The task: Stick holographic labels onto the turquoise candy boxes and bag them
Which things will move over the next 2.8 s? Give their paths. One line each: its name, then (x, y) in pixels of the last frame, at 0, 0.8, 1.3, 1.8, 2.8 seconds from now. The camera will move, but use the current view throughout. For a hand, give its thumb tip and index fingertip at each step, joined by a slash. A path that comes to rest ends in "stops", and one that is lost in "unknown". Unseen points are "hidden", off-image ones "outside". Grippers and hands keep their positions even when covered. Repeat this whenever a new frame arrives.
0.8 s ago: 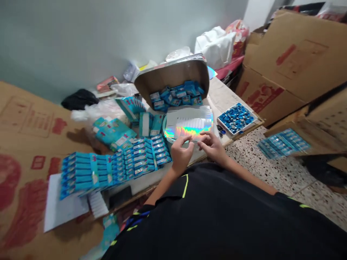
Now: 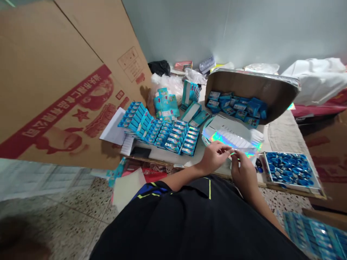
clear plastic bag: (233, 148) (233, 146) (232, 143) (191, 147) (150, 148)
left hand: (234, 153)/(232, 151) (234, 164)/(235, 162) (223, 170)/(225, 169) (192, 150)/(196, 149) (129, 143)/(133, 144)
right hand: (233, 157)/(231, 151) (226, 148)/(231, 136) (238, 125)/(225, 126) unknown

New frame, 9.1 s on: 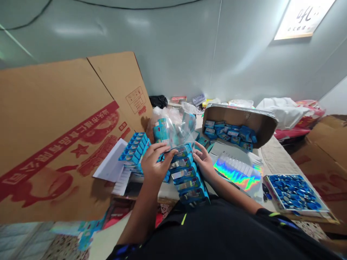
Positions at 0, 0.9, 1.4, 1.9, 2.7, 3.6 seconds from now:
tray of turquoise candy boxes: (187, 176) (193, 172) (192, 176) (197, 174) (188, 171) (187, 173)
clear plastic bag: (178, 130) (189, 127) (185, 132) (192, 141) (188, 158) (185, 160)
left hand: (175, 150)/(171, 148) (180, 163)/(184, 160) unknown
right hand: (193, 154)/(194, 143) (200, 153)/(200, 145) (200, 154)/(199, 146) (207, 172)/(201, 161) (194, 168)/(193, 159) (195, 175)/(194, 164)

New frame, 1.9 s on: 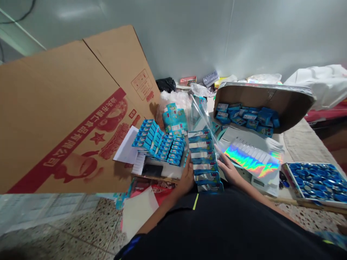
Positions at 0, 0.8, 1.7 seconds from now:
tray of turquoise candy boxes: (204, 161) (196, 156) (195, 157)
clear plastic bag: (200, 126) (196, 144) (194, 145)
left hand: (190, 164)/(197, 154) (188, 154)/(190, 150) (189, 161)/(186, 155)
right hand: (215, 160)/(209, 147) (202, 153)/(201, 144) (204, 160)/(202, 149)

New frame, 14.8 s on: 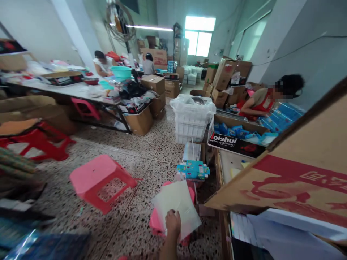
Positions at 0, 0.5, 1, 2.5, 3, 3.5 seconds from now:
clear plastic bag: (176, 208) (172, 217) outside hidden hidden hidden
left hand: (176, 214)/(177, 213) (166, 217)/(171, 212) unknown

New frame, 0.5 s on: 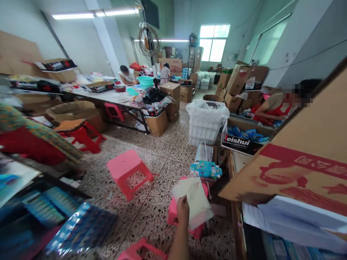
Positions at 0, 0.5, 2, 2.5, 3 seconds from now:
clear plastic bag: (190, 200) outside hidden hidden hidden
left hand: (185, 199)/(189, 196) outside unknown

